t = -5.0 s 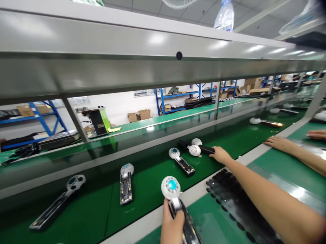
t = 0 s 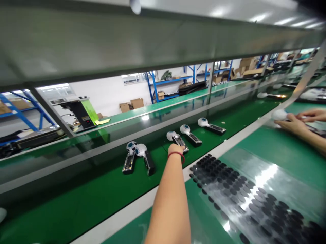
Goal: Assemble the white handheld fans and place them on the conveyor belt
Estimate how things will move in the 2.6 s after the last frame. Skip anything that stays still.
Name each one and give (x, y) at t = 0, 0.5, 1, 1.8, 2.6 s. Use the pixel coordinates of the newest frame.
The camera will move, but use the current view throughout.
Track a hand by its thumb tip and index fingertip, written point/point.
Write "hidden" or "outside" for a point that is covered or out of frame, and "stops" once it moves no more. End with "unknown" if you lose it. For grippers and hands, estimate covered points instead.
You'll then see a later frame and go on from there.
white handheld fan: hidden hidden (178, 200) (179, 229) (180, 227)

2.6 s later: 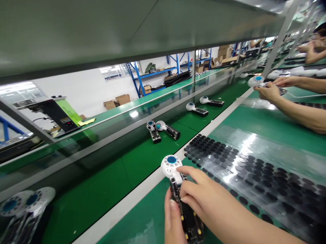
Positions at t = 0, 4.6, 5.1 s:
white handheld fan: (181, 197) (202, 101) (202, 101)
soccer-pattern handheld fan: (153, 131) (177, 197) (176, 193)
left hand: (168, 194)/(170, 187) (163, 174)/(170, 171) (167, 173)/(169, 168)
right hand: (189, 193)/(187, 203) (183, 181)/(187, 187) (184, 190)/(183, 197)

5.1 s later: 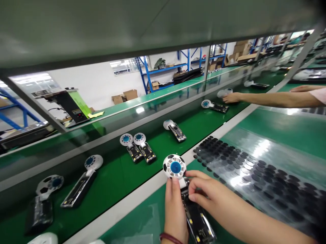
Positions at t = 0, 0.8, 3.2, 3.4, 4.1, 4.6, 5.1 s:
soccer-pattern handheld fan: (186, 197) (185, 193) (158, 138) stops
white handheld fan: (145, 147) (145, 147) (192, 179) (193, 179) (192, 179) (193, 179) (180, 167)
white handheld fan: (131, 147) (131, 147) (131, 147) (131, 147) (131, 147) (131, 147) (184, 118)
left hand: (176, 174)/(177, 169) (175, 176)/(179, 172) (182, 165)/(187, 164) (181, 165)/(185, 161) (183, 166)/(184, 160) (195, 172)/(182, 160) (183, 172)/(170, 160)
right hand: (194, 194)/(194, 202) (194, 197)/(185, 185) (214, 228)/(219, 239) (200, 177)/(202, 182) (198, 176)/(196, 182) (201, 176)/(196, 180) (188, 122)/(190, 119)

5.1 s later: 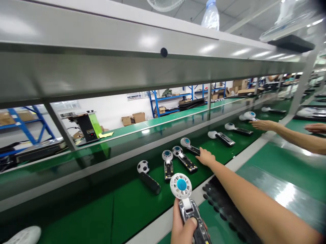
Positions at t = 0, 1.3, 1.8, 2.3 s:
white handheld fan: (190, 209) hidden outside outside
white handheld fan: (191, 147) (130, 190) stops

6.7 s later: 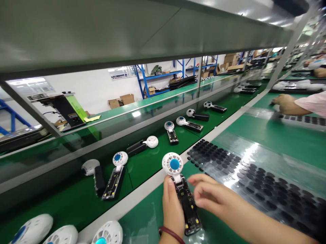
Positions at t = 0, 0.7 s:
right hand: (199, 204)/(203, 211) (189, 188)/(186, 193)

